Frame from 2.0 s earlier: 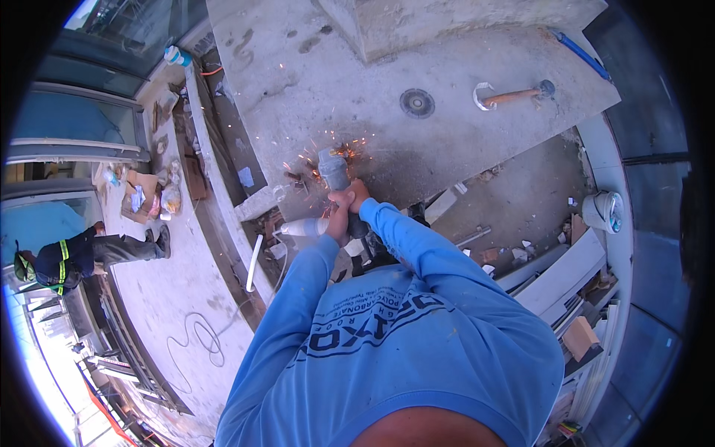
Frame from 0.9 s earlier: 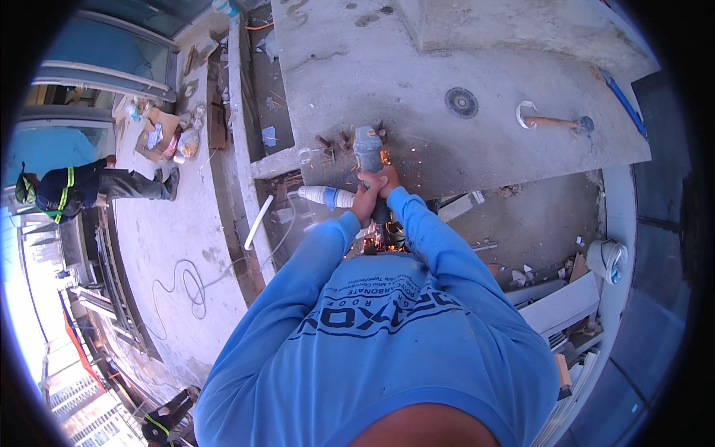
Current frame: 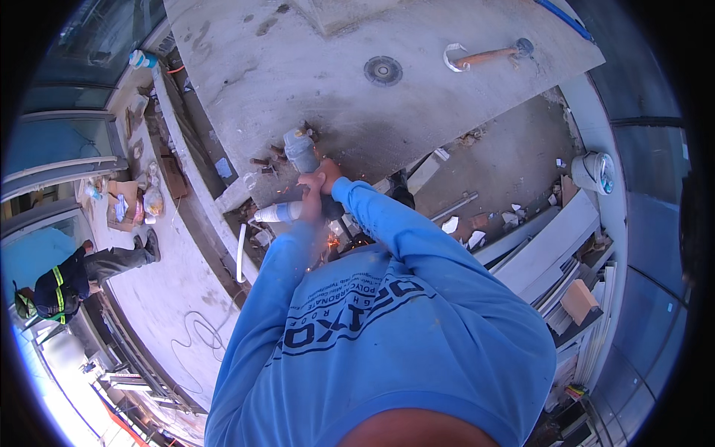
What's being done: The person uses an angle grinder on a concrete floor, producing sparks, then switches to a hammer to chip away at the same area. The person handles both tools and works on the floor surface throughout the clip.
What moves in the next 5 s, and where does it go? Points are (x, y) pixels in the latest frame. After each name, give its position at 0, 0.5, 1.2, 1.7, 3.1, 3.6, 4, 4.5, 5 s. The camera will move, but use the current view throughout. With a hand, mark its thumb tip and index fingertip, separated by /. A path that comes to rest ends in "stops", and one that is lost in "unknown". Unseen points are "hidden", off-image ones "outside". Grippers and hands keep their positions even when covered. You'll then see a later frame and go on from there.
grey angle grinder: (306, 163) (299, 165) (301, 166) (320, 162) (340, 123) (323, 127) (336, 126) (347, 122) (347, 125)
left hand: (318, 175)/(325, 177) (308, 176)/(321, 180) (313, 180)/(323, 181) (336, 173)/(325, 181) (365, 148)/(346, 142) (345, 150)/(340, 150) (348, 158)/(346, 145) (360, 158)/(355, 144) (376, 176)/(379, 168)
right hand: (301, 179)/(314, 178) (292, 178)/(306, 175) (297, 183)/(311, 176) (313, 175)/(319, 172) (337, 134)/(340, 133) (321, 139)/(324, 140) (333, 132)/(337, 131) (345, 127)/(347, 128) (340, 129)/(344, 131)

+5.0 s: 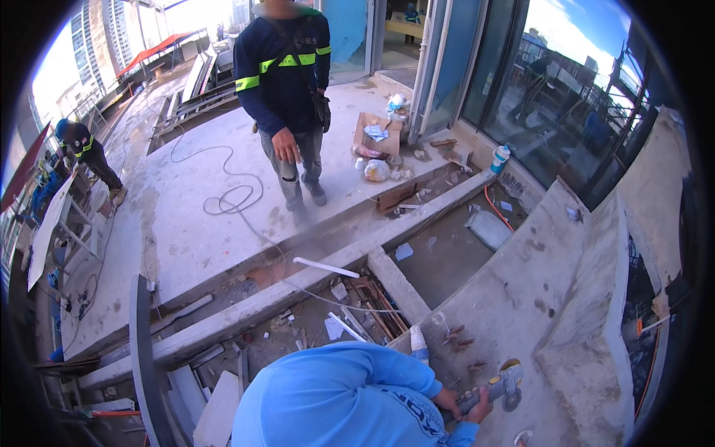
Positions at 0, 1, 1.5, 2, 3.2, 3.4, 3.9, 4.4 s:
left hand: (460, 420)/(457, 417) (460, 417)/(459, 414) (454, 419)/(452, 415) (458, 424)/(455, 421) (477, 423)/(471, 419) (477, 421)/(470, 418) (469, 417)/(465, 413) (468, 423)/(461, 419)

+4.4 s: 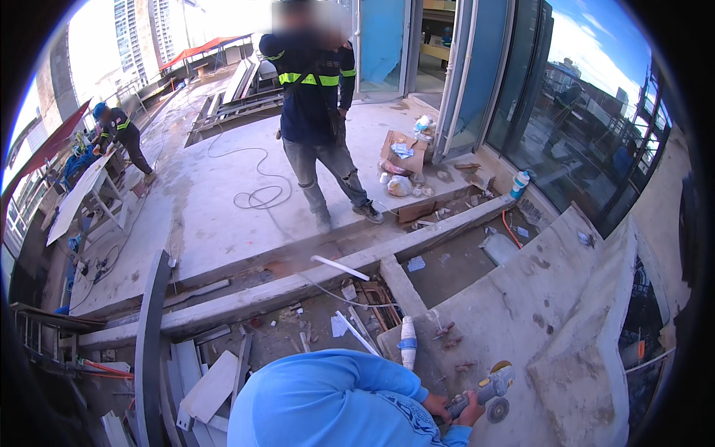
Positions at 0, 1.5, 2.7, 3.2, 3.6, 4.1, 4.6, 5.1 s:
grey angle grinder: (481, 394) (486, 405) (490, 415) (490, 405) (485, 408) (478, 429) outside (468, 417)
left hand: (448, 423)/(443, 421) (450, 429)/(447, 425) (561, 213)/(556, 173) (448, 378)/(445, 379) (432, 405)/(433, 403) (428, 391)/(427, 386) (422, 385)/(430, 380) (427, 415)/(434, 406)
right hand: (472, 392)/(471, 392) (476, 400)/(479, 399) (483, 407)/(486, 406) (481, 400)/(487, 398) (478, 402)/(479, 403) (470, 424)/(470, 425) outside (458, 414)/(460, 414)

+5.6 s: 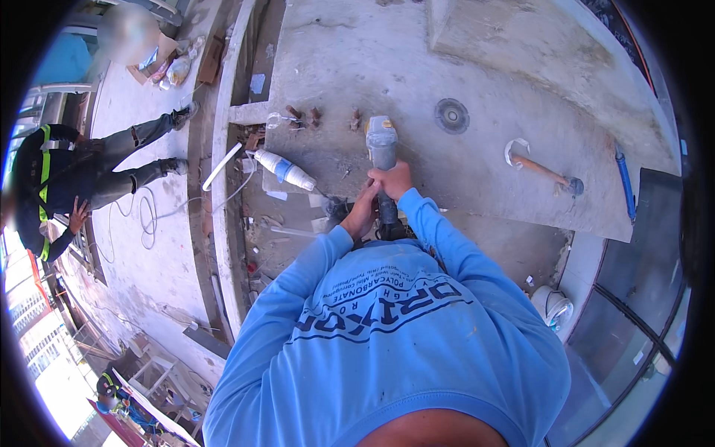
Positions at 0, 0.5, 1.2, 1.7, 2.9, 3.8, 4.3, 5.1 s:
grey angle grinder: (384, 162) (381, 160) (404, 155) (403, 167) (374, 161) stops
left hand: (381, 184)/(384, 181) (375, 179)/(379, 179) (396, 183)/(392, 169) (390, 183)/(390, 179) (352, 165)/(373, 182) stops
right hand: (372, 171)/(378, 167) (364, 167)/(372, 172) (393, 153)/(393, 156) (391, 166)/(392, 167) (360, 166)/(371, 167) stops

